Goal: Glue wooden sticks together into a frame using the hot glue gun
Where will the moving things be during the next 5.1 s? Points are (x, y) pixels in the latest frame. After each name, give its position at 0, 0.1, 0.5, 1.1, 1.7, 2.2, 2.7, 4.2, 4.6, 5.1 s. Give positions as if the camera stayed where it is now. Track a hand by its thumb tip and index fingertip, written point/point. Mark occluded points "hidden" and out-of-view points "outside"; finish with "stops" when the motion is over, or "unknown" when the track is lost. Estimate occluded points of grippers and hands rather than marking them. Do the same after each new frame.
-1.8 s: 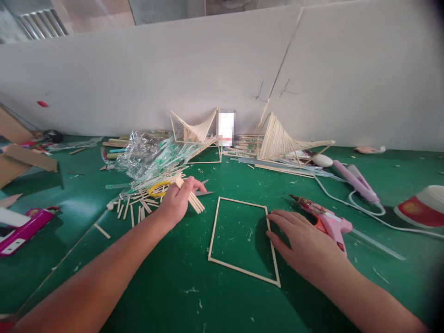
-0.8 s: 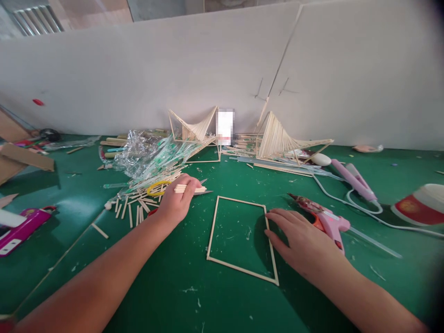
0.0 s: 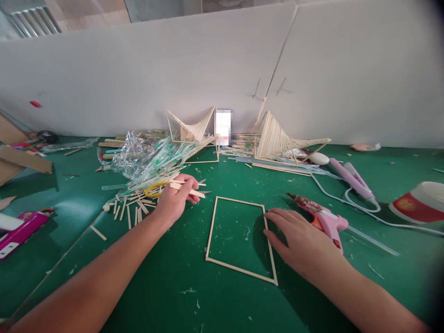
wooden stick: (187, 190) (188, 191) (189, 192) hidden hidden (210, 172) (185, 199) (213, 242) (213, 251) (203, 231)
wooden stick: hidden hidden hidden hidden hidden hidden (185, 201) (211, 244) (211, 253) (202, 233)
pair of wooden sticks: (189, 183) (189, 184) hidden hidden (219, 184) (215, 181) stops
left hand: (197, 179)/(197, 185) (197, 180)/(197, 186) (197, 181)/(199, 190) (216, 176)/(218, 180) (218, 185)/(218, 179) (221, 167)/(224, 174) (180, 173)/(188, 199) (216, 206)/(222, 237) (220, 214)/(228, 253) (199, 196)/(212, 224)
right hand: (268, 227)/(264, 215) (268, 227)/(264, 215) (268, 226)/(264, 216) (270, 230)/(266, 223) (272, 232)/(268, 224) (271, 231)/(266, 222) (269, 227)/(269, 221) (236, 283)/(235, 273) (229, 299)/(232, 281) (239, 271)/(228, 267)

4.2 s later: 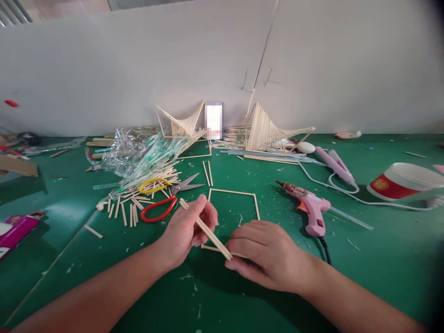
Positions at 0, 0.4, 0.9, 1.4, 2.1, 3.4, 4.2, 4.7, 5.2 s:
wooden stick: (205, 228) (206, 237) (196, 219) (202, 227) (217, 215) (221, 209) (224, 210) (242, 210) (250, 219)
wooden stick: (204, 230) (205, 238) (195, 221) (201, 229) (217, 217) (221, 211) (224, 211) (242, 212) (251, 221)
left hand: (207, 195)/(214, 223) (211, 201)/(221, 236) (190, 186)/(204, 212) (205, 199)/(220, 227) (199, 198)/(203, 197) (197, 191)/(196, 193) (199, 192)/(197, 194) (217, 212)/(216, 215) (230, 238)/(233, 238)
right hand: (228, 262)/(227, 254) (222, 277)/(226, 262) (231, 252)/(221, 250) (224, 248)/(223, 254) (232, 227)/(237, 243) (240, 224)/(237, 227) (241, 221)/(237, 228) (256, 210)/(250, 205) (259, 213)/(252, 213)

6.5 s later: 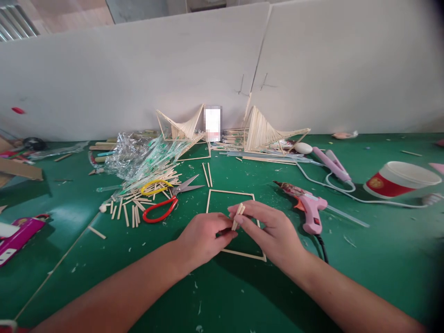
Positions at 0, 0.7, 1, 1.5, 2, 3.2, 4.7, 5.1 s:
wooden stick: (238, 217) (237, 219) (217, 203) (214, 201) (226, 213) (244, 209) (224, 215) (226, 213)
wooden stick: (237, 216) (235, 218) (216, 204) (212, 202) (224, 213) stops
left hand: (235, 232)/(240, 233) (235, 233)/(238, 235) (231, 215)/(233, 216) (227, 211)/(229, 213) (238, 225)/(241, 227) (215, 216)/(231, 195) (224, 215)/(226, 216) (227, 219)/(229, 219)
right hand: (238, 216)/(232, 223) (236, 219)/(229, 228) (239, 208)/(229, 213) (235, 220)/(230, 217) (238, 208)/(223, 208) (241, 205)/(242, 211) (227, 225)/(220, 229) (226, 228)/(219, 232)

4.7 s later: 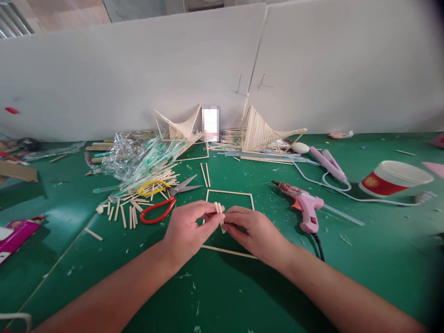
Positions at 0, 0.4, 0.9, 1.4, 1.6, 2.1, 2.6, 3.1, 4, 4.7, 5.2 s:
scissors with red and yellow handles: (168, 195) (168, 195) (168, 195) (168, 195) (168, 195) (171, 193) (176, 184) (208, 201) (210, 225) (201, 220) (211, 229)
wooden stick: (221, 216) (224, 213) (226, 214) (226, 221) (223, 215) (245, 197) (258, 198) (255, 201) (248, 205) (246, 187) (245, 201)
wooden stick: (219, 215) (221, 213) (224, 214) (224, 222) (221, 216) (243, 197) (257, 198) (252, 201) (247, 206) (245, 212) (235, 226)
left hand: (221, 215)/(223, 216) (224, 219)/(226, 219) (226, 218)/(228, 219) (224, 213)/(225, 220) (226, 214)/(225, 223) (157, 203)/(166, 188) (186, 192)/(183, 179) (197, 217)/(208, 186) (203, 245)/(218, 224) (199, 227)/(211, 220) (209, 242)/(219, 224)
right hand: (224, 225)/(217, 229) (223, 228)/(217, 232) (223, 229)/(216, 232) (223, 221)/(219, 238) (221, 221)/(217, 239) (243, 199)/(242, 219) (257, 189)/(249, 204) (252, 208)/(252, 217) (254, 206)/(249, 208) (247, 192)/(249, 199) (243, 207)/(238, 213)

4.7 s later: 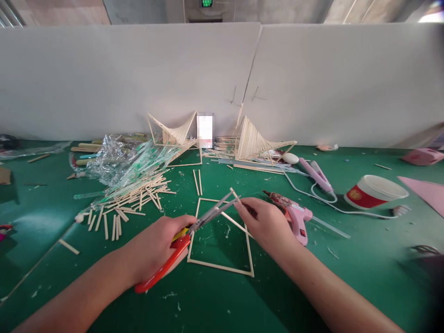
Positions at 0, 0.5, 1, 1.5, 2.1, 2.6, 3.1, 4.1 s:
scissors with red and yellow handles: (189, 233) (200, 243) (201, 244) (201, 244) (198, 242) (204, 242) (197, 241) (200, 241)
wooden stick: (237, 198) (235, 214) (229, 221) (230, 221) (231, 218) (233, 207) (234, 212) (236, 209)
wooden stick: (236, 224) (224, 240) stops
left hand: (186, 240)/(200, 233) (197, 257)/(208, 236) (192, 262)/(207, 242) (192, 260)/(208, 237) (196, 257)/(208, 244) (199, 257)/(212, 239) (194, 251)/(205, 243) (202, 253)/(208, 245)
right hand: (238, 203)/(240, 210) (233, 220)/(228, 226) (234, 226)/(231, 237) (235, 224)/(233, 240) (232, 220)/(233, 242) (234, 211)/(239, 227) (230, 210)/(239, 236) (236, 213)/(239, 227)

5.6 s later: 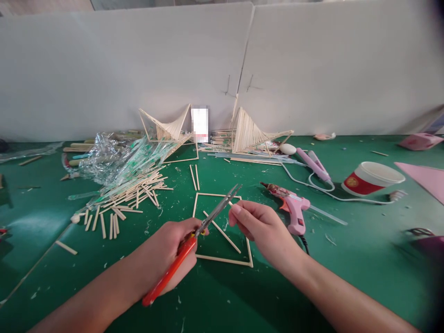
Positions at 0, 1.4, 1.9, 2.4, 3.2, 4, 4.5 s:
scissors with red and yellow handles: (196, 235) (197, 240) (196, 242) (196, 246) (199, 248) (195, 244) (195, 237)
left hand: (195, 247)/(206, 237) (189, 255)/(206, 233) (193, 253)/(207, 244) (203, 262)/(215, 262) (201, 263)/(221, 281) (198, 259)/(208, 259) (189, 247)/(201, 233)
right hand: (230, 203)/(231, 227) (230, 213)/(231, 232) (230, 214)/(228, 231) (230, 215)/(229, 232) (230, 214)/(230, 232) (229, 212)/(228, 232) (226, 210)/(226, 228)

